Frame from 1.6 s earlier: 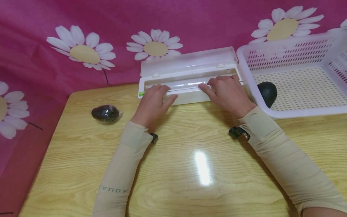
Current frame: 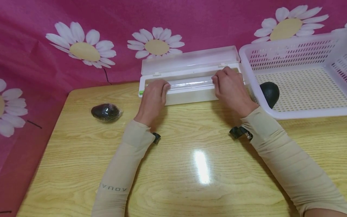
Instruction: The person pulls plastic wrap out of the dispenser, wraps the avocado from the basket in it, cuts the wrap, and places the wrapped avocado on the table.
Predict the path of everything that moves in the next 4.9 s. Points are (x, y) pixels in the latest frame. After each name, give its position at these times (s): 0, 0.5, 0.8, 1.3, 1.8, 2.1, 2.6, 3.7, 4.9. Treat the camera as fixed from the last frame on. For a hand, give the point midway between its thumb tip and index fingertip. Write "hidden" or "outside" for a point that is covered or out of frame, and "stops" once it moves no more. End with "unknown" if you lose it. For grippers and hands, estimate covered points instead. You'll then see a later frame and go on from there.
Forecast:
clear plastic wrap: (190, 84) (189, 84) (189, 83) (188, 83) (189, 82) (190, 81) (192, 81) (192, 79) (193, 77)
left hand: (172, 87) (171, 86) (171, 85) (170, 83) (169, 83) (168, 82) (170, 84) (162, 81) (157, 79)
right hand: (215, 80) (212, 84) (212, 80) (211, 80) (215, 78) (217, 74) (221, 77) (229, 73) (240, 63)

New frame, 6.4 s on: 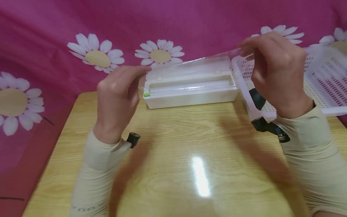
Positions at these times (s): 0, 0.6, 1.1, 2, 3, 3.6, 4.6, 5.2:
clear plastic wrap: (192, 74) (193, 72) (193, 78) (194, 123) (193, 130) (194, 131) (195, 130) (195, 134)
left hand: (149, 72) (142, 67) (141, 81) (156, 153) (169, 174) (171, 173) (167, 167) (166, 173)
right hand: (251, 46) (261, 36) (263, 49) (244, 137) (230, 161) (231, 163) (234, 170) (240, 166)

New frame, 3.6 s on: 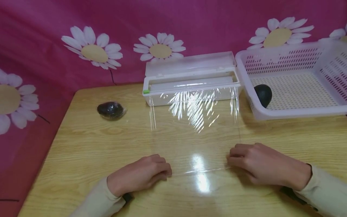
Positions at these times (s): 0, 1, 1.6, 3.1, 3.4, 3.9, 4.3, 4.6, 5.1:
left hand: (170, 174) (167, 167) (165, 173) (160, 180) (164, 169) (158, 130) (152, 109) (161, 115) (171, 132)
right hand: (234, 164) (237, 171) (243, 167) (245, 174) (241, 174) (234, 161) (231, 156) (241, 139) (266, 105)

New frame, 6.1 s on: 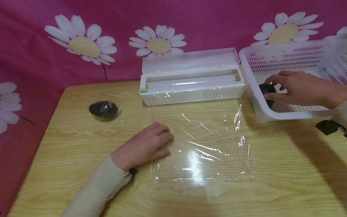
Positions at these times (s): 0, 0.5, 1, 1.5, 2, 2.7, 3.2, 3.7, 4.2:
dark green avocado: (267, 95) (268, 95) (271, 93) (277, 81) (280, 74) (247, 86) (222, 102) (207, 120) (204, 131)
right hand: (263, 93) (259, 94) (260, 95) (269, 85) (272, 79) (240, 86) (220, 102) (204, 120) (201, 133)

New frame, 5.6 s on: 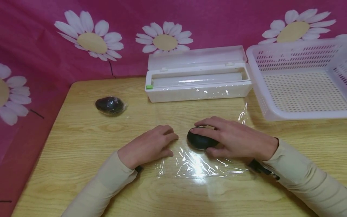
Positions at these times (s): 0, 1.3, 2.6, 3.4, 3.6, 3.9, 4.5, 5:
left hand: (178, 145) (177, 145) (172, 177) (167, 174) (165, 172) (165, 172) (169, 171) (167, 168)
right hand: (200, 141) (212, 138) (239, 172) (245, 167) (245, 168) (244, 166) (248, 163) (247, 164)

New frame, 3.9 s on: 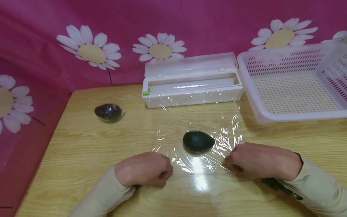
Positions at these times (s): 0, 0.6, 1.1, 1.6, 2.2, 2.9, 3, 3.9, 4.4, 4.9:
clear plastic wrap: (196, 134) (196, 133) (196, 132) (196, 132) (197, 131) (197, 130) (198, 129) (198, 124) (197, 120) (197, 118)
left hand: (161, 175) (166, 174) (164, 171) (165, 169) (165, 170) (166, 168) (165, 167) (166, 153) (166, 143) (166, 133)
right hand: (238, 168) (242, 164) (241, 165) (244, 166) (245, 164) (249, 159) (248, 159) (245, 148) (240, 138) (235, 129)

